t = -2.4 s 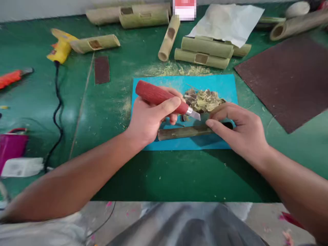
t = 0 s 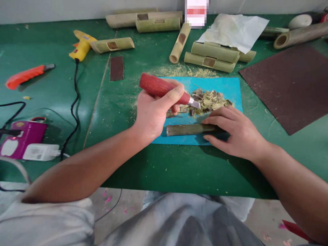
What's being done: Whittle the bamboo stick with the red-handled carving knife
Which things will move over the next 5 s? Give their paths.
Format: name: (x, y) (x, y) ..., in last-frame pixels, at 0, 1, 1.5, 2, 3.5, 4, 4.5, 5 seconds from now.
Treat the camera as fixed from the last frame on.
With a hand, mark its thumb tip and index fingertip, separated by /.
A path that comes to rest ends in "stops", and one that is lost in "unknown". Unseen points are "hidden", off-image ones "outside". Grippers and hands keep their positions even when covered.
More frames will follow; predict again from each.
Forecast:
red-handled carving knife: (168, 90) (173, 102) (179, 105) stops
left hand: (188, 85)/(181, 92) (194, 96)/(188, 105) (202, 103)/(192, 109) (201, 106)/(194, 110) (199, 107)/(193, 112) (200, 107)/(194, 112) (199, 108)/(194, 112) (197, 109)/(189, 113)
right hand: (207, 133)/(201, 125) (206, 134)/(207, 130) (207, 134)/(206, 130) (205, 135)/(209, 132) stops

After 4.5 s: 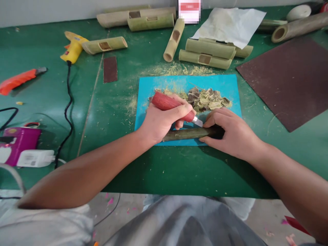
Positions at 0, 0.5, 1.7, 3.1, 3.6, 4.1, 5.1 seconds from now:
red-handled carving knife: (175, 106) (173, 107) (161, 108) (176, 128) (174, 125) (176, 128) (161, 133)
dark green bamboo stick: (194, 133) (193, 133) (191, 133) (199, 135) (196, 135) (203, 133) (195, 133)
left hand: (194, 107)/(190, 112) (193, 109)/(185, 113) (177, 110)/(172, 116) (197, 131)/(201, 132) (195, 127)/(199, 131) (201, 134)/(202, 133) (188, 127)/(186, 137)

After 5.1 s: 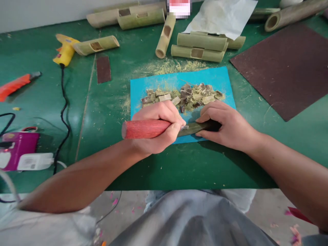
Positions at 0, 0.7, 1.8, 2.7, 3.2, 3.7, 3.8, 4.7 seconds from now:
red-handled carving knife: (154, 128) (164, 123) (169, 124) (152, 126) (166, 121) (168, 122) (169, 122) (151, 125)
dark green bamboo stick: (191, 128) (193, 129) (200, 126) (191, 128) (194, 129) (198, 127) (199, 126) (191, 128)
left hand: (181, 121)/(179, 131) (189, 126)/(191, 123) (195, 127)/(196, 127) (182, 120)/(178, 128) (193, 123)/(191, 122) (195, 126)/(194, 124) (195, 126)/(195, 124) (181, 120)/(177, 129)

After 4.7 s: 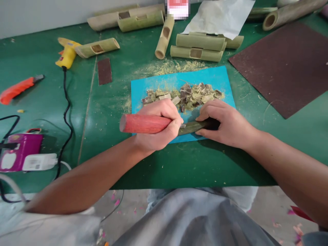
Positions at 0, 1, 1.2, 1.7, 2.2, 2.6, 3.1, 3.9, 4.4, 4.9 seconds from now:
red-handled carving knife: (152, 124) (169, 121) (159, 119) (153, 122) (143, 110) (146, 113) (176, 148) (179, 148) (166, 133) (151, 116)
dark green bamboo stick: (191, 127) (199, 125) (191, 127) (191, 127) (190, 119) (190, 117) (194, 117) (191, 116) (193, 117) (187, 127)
left hand: (181, 119)/(178, 128) (196, 123)/(194, 123) (189, 117)/(183, 126) (182, 116)/(179, 125) (169, 100)/(170, 109) (173, 107)/(173, 112) (195, 149)/(196, 134) (198, 146)/(198, 133) unknown
right hand: (197, 130)/(201, 125) (198, 129)/(201, 127) (197, 130)/(201, 126) (197, 129)/(199, 125) (201, 116)/(197, 116) (201, 120)/(197, 113) (201, 120)/(197, 113) (200, 119)/(197, 114) (198, 121)/(197, 115) (197, 128)/(197, 126)

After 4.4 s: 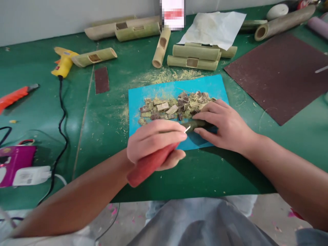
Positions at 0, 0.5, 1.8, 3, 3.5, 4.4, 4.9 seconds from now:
red-handled carving knife: (164, 144) (148, 127) (152, 125) (167, 116) (165, 116) (161, 114) (167, 120)
dark green bamboo stick: (191, 125) (186, 135) (184, 136) (184, 131) (184, 131) (182, 130) (185, 131)
right hand: (196, 129)/(195, 123) (195, 136)/(195, 134) (193, 137)/(196, 137) (188, 135)/(195, 133) (189, 135)/(196, 133) (189, 134)/(193, 133) (187, 136)/(192, 135)

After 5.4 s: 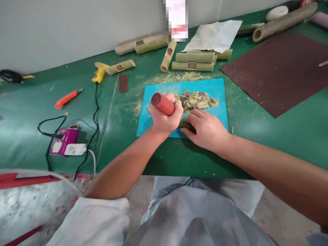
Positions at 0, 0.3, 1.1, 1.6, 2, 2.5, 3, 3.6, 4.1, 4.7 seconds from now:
red-handled carving knife: (166, 107) (155, 100) (161, 108) (156, 104) (158, 108) (162, 105) (155, 104) (153, 115) (154, 112) (160, 110)
left hand: (179, 100)/(174, 113) (175, 96)/(170, 112) (178, 101)/(173, 113) (178, 102)/(171, 115) (176, 101)/(173, 112) (178, 99)/(173, 112) (174, 95)/(173, 109) (172, 103)/(172, 113) (173, 102)/(172, 112) (177, 102)/(174, 114)
right hand: (183, 128)/(187, 129) (184, 127)/(188, 128) (183, 129)/(188, 129) (184, 127)/(189, 128) (186, 128)/(188, 124) (184, 126)/(188, 125) (185, 127)/(188, 125) (194, 125)/(190, 120) (192, 124)/(188, 121) (187, 126)/(189, 125)

